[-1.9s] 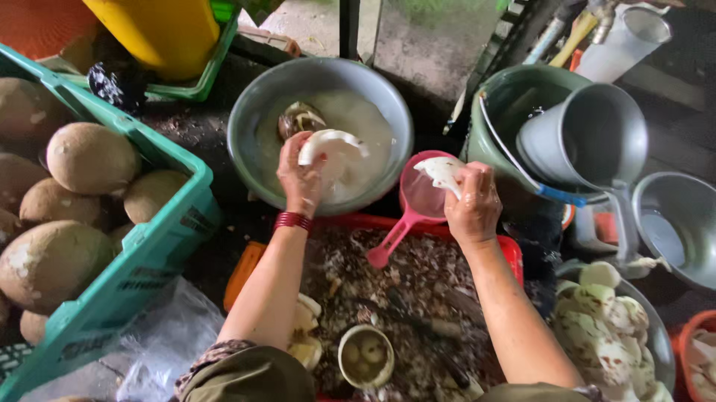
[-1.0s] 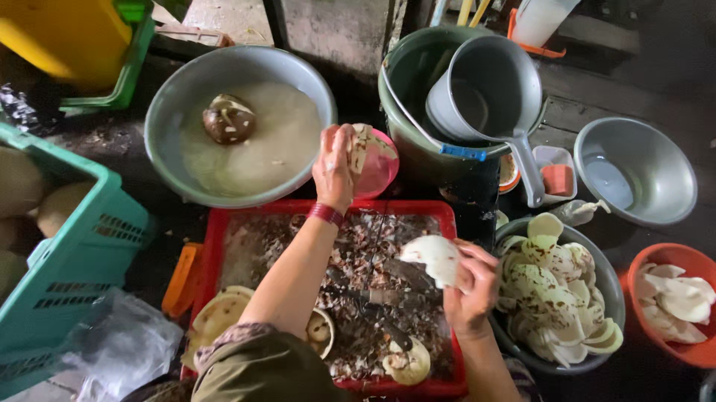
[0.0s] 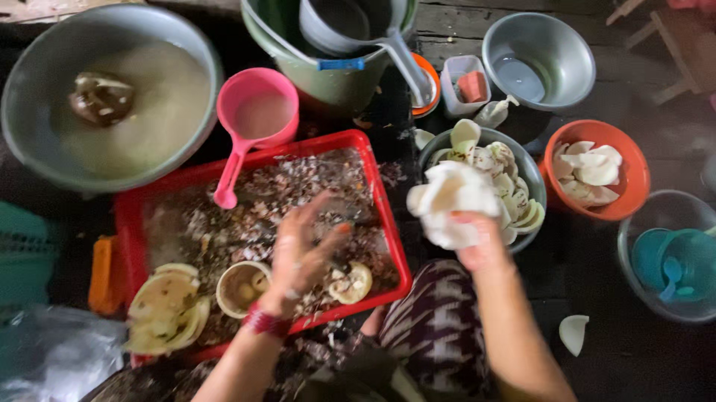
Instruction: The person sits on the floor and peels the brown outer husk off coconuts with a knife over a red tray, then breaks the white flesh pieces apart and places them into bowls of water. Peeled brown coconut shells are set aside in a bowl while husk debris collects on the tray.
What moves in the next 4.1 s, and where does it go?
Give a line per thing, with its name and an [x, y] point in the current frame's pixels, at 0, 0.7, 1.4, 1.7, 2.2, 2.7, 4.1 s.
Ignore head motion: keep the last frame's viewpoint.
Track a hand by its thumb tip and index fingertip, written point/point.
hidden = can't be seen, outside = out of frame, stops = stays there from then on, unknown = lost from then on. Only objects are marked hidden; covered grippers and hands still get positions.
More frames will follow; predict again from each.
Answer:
white coconut flesh piece: [456, 203] [513, 187] hidden hidden hidden hidden hidden
curved coconut flesh piece: [434, 203] [506, 191] hidden hidden hidden hidden hidden
dark brown coconut with white chips: [102, 98] [102, 98] [102, 98] [102, 98] [139, 101] [126, 109] [130, 175]
left hand: [346, 231]/[329, 195] [217, 229]/[203, 208] [199, 239]/[182, 224] [207, 232]/[194, 213] [201, 233]/[194, 214] [191, 233]/[178, 215] [134, 169]/[192, 150]
right hand: [456, 215]/[457, 184] [512, 162]/[542, 156] [231, 149]/[226, 139] [169, 139]/[115, 96] [159, 85]/[180, 62] [182, 68]/[163, 82] [194, 155]/[162, 121]

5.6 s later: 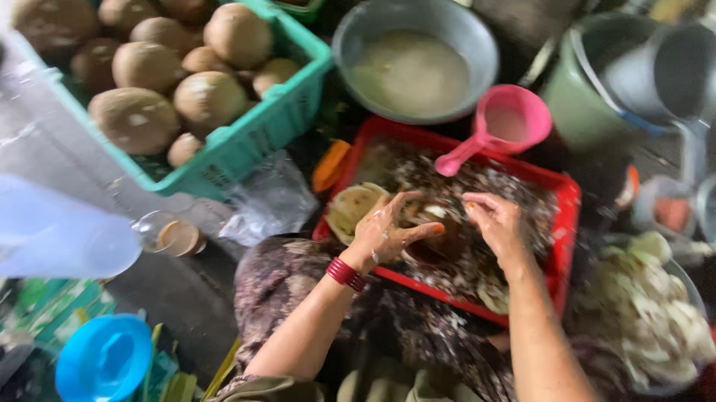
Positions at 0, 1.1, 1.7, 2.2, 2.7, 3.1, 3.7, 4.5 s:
large oval brown coconut: [134, 121] [297, 13] [442, 84] [429, 9] stops
round brown coconut: [147, 67] [284, 85] [398, 85] [386, 30] stops
round tan coconut: [237, 35] [237, 35] [237, 35] [240, 33] [310, 5] [440, 86] [434, 86] [429, 84]
brown coconut with white patches: [209, 100] [209, 100] [209, 100] [228, 114] [190, 72] [372, 77] [385, 88] [395, 66]
left hand: [437, 233]/[416, 189] [311, 96]/[258, 67] [414, 108]/[399, 62] [261, 142]/[215, 101] [220, 105]/[167, 64] [396, 118]/[380, 56] [392, 122]/[375, 84] [389, 154]/[390, 123]
right hand: [466, 206]/[462, 197] [344, 19]/[343, 3] [435, 114]/[448, 72] [266, 81]/[229, 19] [324, 51]/outside [432, 109]/[464, 71] [409, 123]/[425, 80] [410, 132]/[407, 105]

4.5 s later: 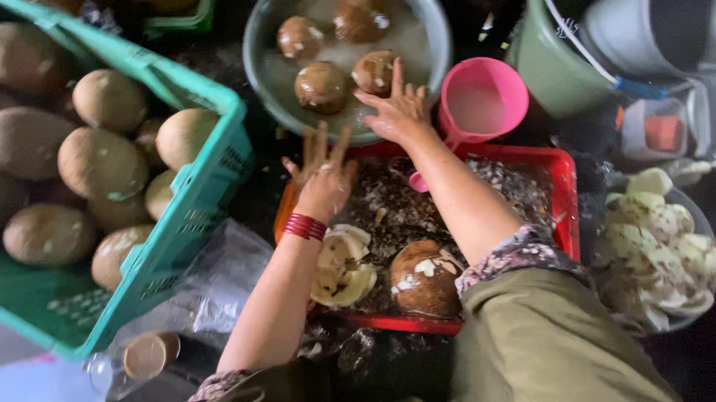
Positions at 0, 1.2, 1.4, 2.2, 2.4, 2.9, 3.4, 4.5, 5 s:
round tan coconut: [377, 74] [374, 43] stops
smooth tan coconut: [188, 137] [162, 111] [256, 51] [389, 80] [395, 66] [402, 68] stops
round pale brown coconut: [49, 234] [56, 195] outside [348, 99] [352, 102] stops
dark-bladed knife: hidden hidden hidden hidden hidden hidden [472, 220] [434, 208] [453, 204]
left hand: [356, 166]/[346, 131] [112, 192]/[25, 178] [65, 192]/outside [365, 126]/[345, 85] [349, 127]/[329, 114] [337, 137]/[336, 109] [360, 177]/[349, 154] [377, 248]/[375, 228] [380, 255]/[375, 232]
right hand: [371, 124]/[359, 94] [157, 122]/[150, 55] [287, 30]/outside [384, 122]/[387, 92] [388, 116]/[406, 76] [494, 170]/[498, 155] [507, 227]/[506, 218] [476, 228]/[463, 210] [486, 227]/[479, 207]

